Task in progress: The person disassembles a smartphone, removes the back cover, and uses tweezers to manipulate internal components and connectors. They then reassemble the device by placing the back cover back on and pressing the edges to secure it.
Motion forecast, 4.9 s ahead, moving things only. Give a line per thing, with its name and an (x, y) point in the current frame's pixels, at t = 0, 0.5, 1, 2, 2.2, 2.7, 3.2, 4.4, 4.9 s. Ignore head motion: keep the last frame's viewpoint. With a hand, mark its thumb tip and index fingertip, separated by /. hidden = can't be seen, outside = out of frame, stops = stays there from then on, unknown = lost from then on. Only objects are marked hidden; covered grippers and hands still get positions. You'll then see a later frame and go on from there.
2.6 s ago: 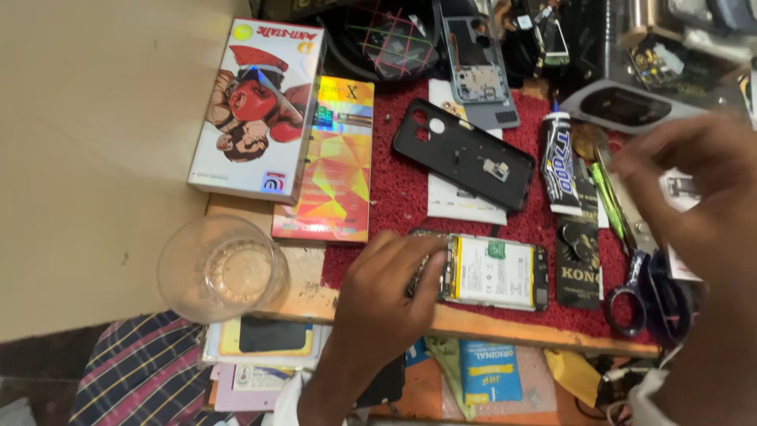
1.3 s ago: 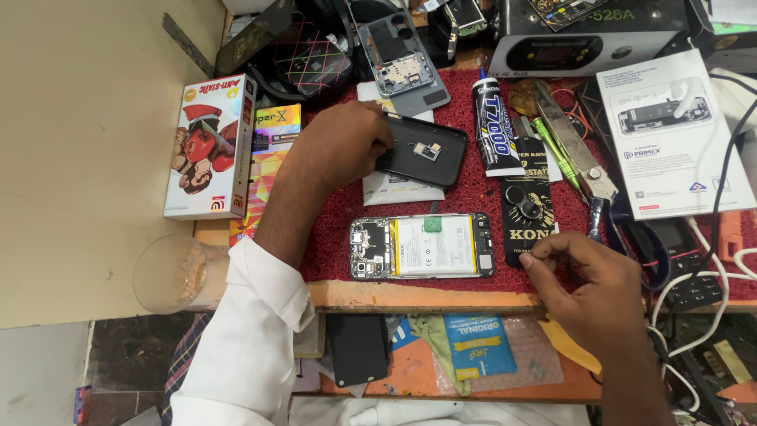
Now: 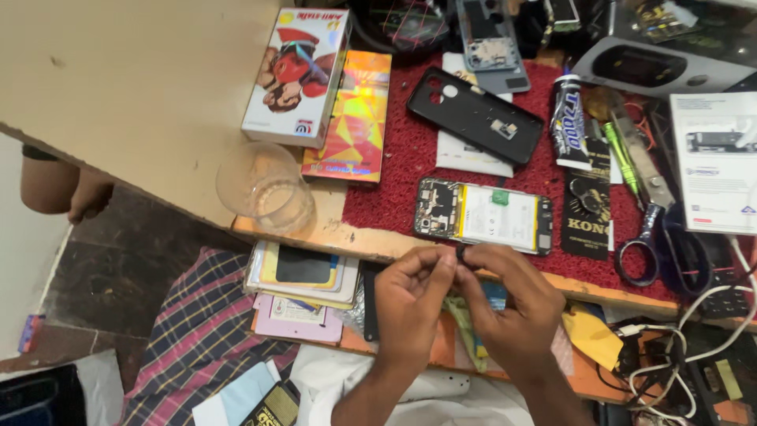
small black camera module: (460, 252) (455, 227) hidden hidden hidden (467, 215) (481, 225) stops
left hand: (447, 259)/(456, 256) (416, 254)/(413, 234) (402, 250)/(394, 226) (426, 272)/(407, 214) (426, 269)/(409, 207) (420, 268)/(402, 215) (404, 264)/(388, 216) (407, 255)/(396, 210) (406, 254)/(395, 208)
right hand: (462, 268)/(472, 253) (465, 228)/(466, 218) (470, 274)/(461, 266) (445, 231)/(448, 217) (435, 236)/(437, 219) (476, 229)/(478, 218) (545, 234)/(551, 232) unknown

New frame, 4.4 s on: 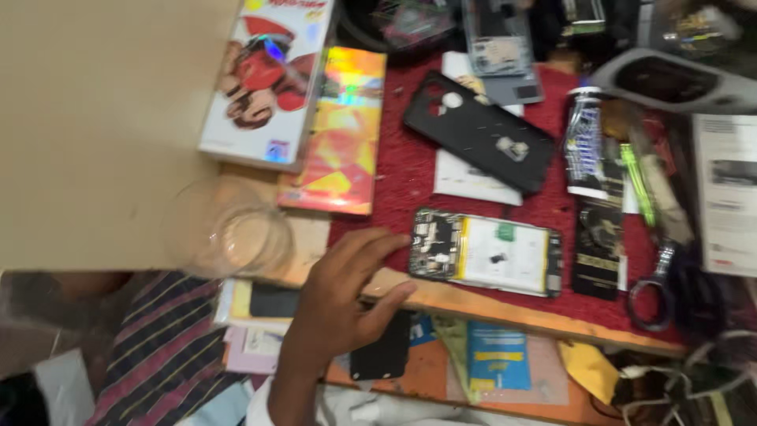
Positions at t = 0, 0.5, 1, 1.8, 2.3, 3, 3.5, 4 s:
left hand: (409, 289)/(398, 239) (408, 288)/(397, 237) (408, 290)/(389, 230) (404, 285)/(390, 218) stops

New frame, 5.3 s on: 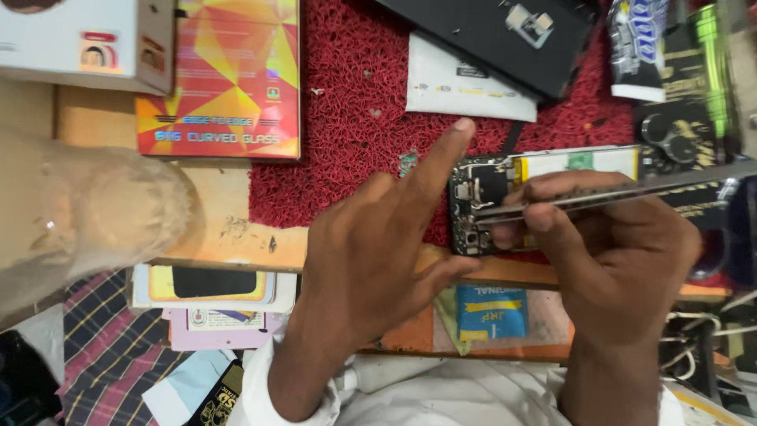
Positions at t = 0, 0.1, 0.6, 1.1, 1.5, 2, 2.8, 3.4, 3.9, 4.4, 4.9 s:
opened smartphone with exposed battery: (544, 178) (544, 178) (551, 179) (553, 172) (551, 167) (552, 165) (550, 164) (555, 197) (551, 198) (538, 194) (536, 191)
silver perforated tweezers: (615, 193) (601, 195) (577, 217) (583, 198) (581, 195) (585, 192) (599, 196) (669, 271) (730, 253) outside (697, 138)
left hand: (483, 281)/(455, 125) (480, 283)/(460, 132) (480, 279)/(464, 138) (485, 272)/(469, 134) (486, 268)/(469, 133) (486, 271)/(464, 128) (484, 273)/(465, 126) (477, 269)/(455, 215) (520, 279)/(501, 217) (530, 262)/(529, 235) (515, 262)/(531, 240)
right hand: (539, 195)/(538, 192) (529, 195)/(537, 189) (533, 203)/(543, 208) (537, 194)/(549, 197) (534, 186)/(544, 195) (539, 178)/(549, 193) (548, 192)/(555, 203) (690, 276)/(663, 280) (652, 262)/(653, 256) outside (653, 122)/(712, 84)

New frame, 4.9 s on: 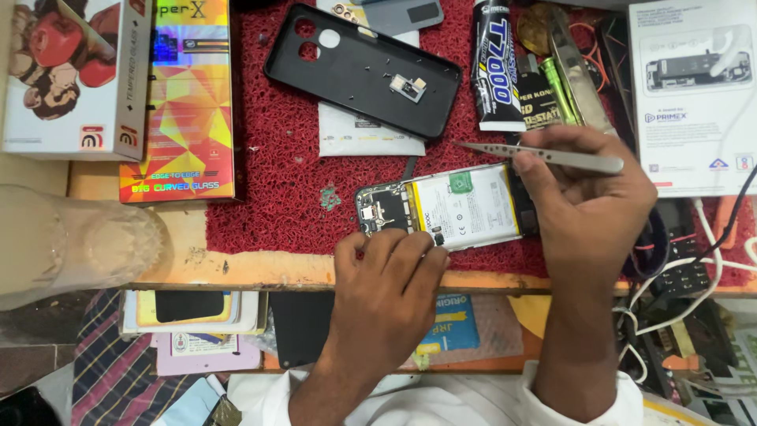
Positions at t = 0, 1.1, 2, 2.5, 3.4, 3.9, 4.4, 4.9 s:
opened smartphone with exposed battery: (447, 209) (449, 211) (461, 209) (462, 206) (449, 208) (428, 192) (429, 189) (440, 200)
silver perforated tweezers: (542, 155) (531, 175) stops
small black camera module: (438, 235) hidden (504, 260) (497, 265) (388, 257) (354, 225) hidden hidden
left hand: (434, 271)/(440, 250) (443, 258)/(439, 240) (422, 249)/(426, 242) (422, 249)/(423, 242) (393, 286)/(394, 263) (381, 267)/(350, 220) (389, 273)/(360, 224) (388, 276)/(368, 228)
right hand: (517, 146)/(551, 113) (500, 265)/(509, 257) (524, 262)/(506, 266) (519, 268)/(507, 255) (428, 265)/(430, 247) (398, 240)/(390, 219) (404, 253)/(384, 220) (425, 241)/(396, 220)

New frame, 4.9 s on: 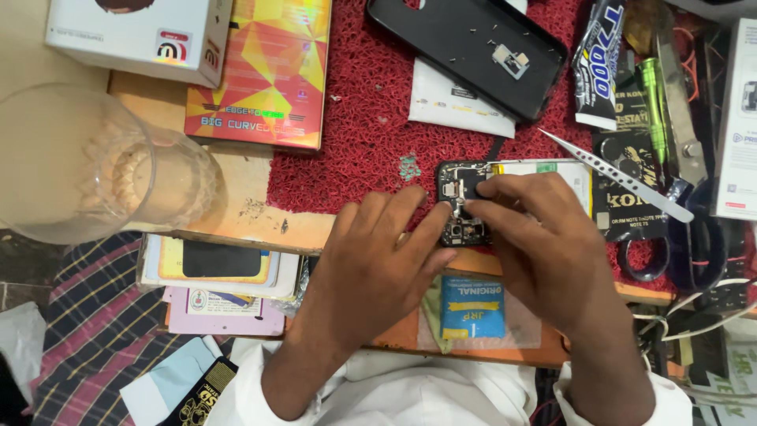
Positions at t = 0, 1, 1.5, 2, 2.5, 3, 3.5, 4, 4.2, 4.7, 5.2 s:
opened smartphone with exposed battery: (520, 189) (502, 185) (508, 202) (512, 201) (500, 206) (508, 207) (501, 213) (496, 213) (497, 213) (497, 207) (510, 201)
left hand: (451, 258)/(442, 207) (447, 254)/(428, 207) (452, 257)/(446, 202) (442, 258)/(445, 200) (443, 254)/(431, 187) (444, 208)/(424, 141) (433, 198)/(416, 140) (429, 202)/(407, 147) (427, 205)/(407, 146) (428, 195)/(404, 138) (424, 156)/(414, 126)
right hand: (490, 228)/(472, 203) (484, 237)/(454, 204) (504, 221)/(494, 194) (468, 252)/(486, 201) (476, 254)/(494, 162) (466, 260)/(521, 163) (461, 264)/(516, 170) (458, 263)/(514, 171) (460, 262)/(518, 168) (460, 255)/(517, 152) (596, 83)/(617, 84)

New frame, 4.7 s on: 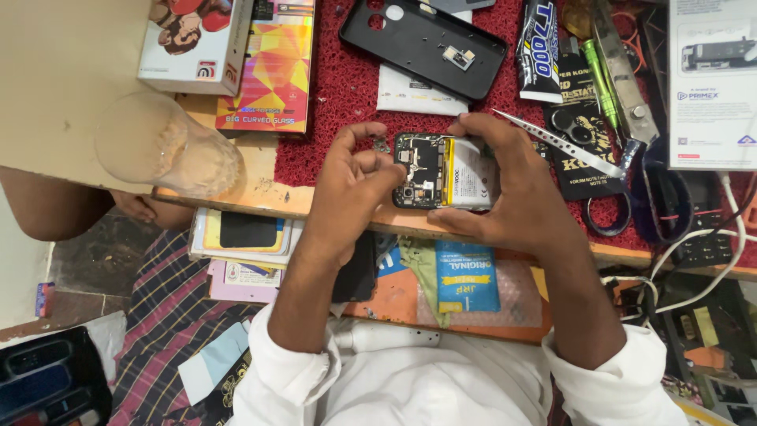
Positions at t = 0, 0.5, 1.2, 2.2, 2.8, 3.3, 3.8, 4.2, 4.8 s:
left hand: (403, 170)/(384, 128) (382, 129)/(376, 108) (387, 66)/(396, 22) (370, 42)/(371, 11) (372, 46)/(378, 19) (375, 55)/(383, 29) (376, 51)/(382, 29) (381, 57)/(387, 35) (388, 53)/(393, 24)
right hand: (435, 221)/(466, 123) (521, 58)/(540, 56) (417, 59)/(408, 48) (567, 120)/(558, 131) (549, 124)/(556, 126) (550, 126)/(557, 132) (557, 122)/(563, 126) (467, 48)/(469, 36) outside

